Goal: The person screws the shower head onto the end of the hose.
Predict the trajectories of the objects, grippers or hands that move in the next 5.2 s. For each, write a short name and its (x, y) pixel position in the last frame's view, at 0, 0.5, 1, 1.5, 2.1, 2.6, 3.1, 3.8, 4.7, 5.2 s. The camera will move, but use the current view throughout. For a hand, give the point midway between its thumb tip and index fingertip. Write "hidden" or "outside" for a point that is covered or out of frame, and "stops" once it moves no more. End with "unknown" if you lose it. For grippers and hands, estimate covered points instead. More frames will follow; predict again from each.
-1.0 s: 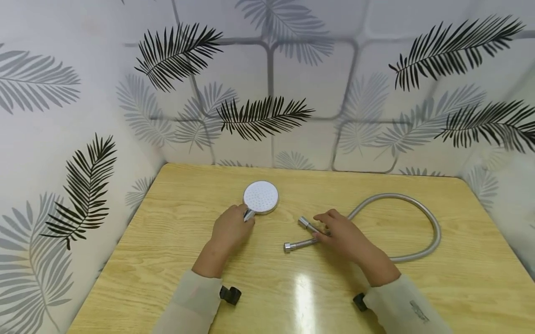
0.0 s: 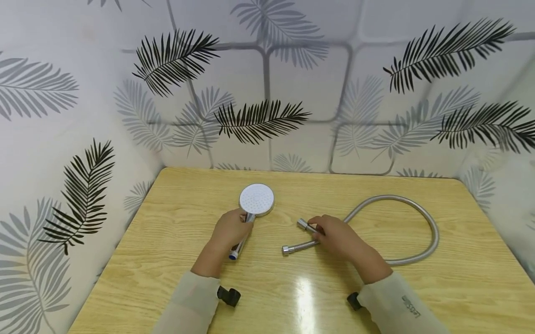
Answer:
chrome shower head with white face: (253, 211) (255, 212) (258, 211) (261, 209) (259, 198) (250, 191) (248, 190) (247, 192) stops
left hand: (255, 218) (258, 219) (264, 217) (266, 215) (265, 204) (261, 196) stops
right hand: (308, 227) (311, 220) (312, 217) (309, 217) (307, 215) (305, 214) (300, 216) (296, 219) (294, 224) (293, 225)

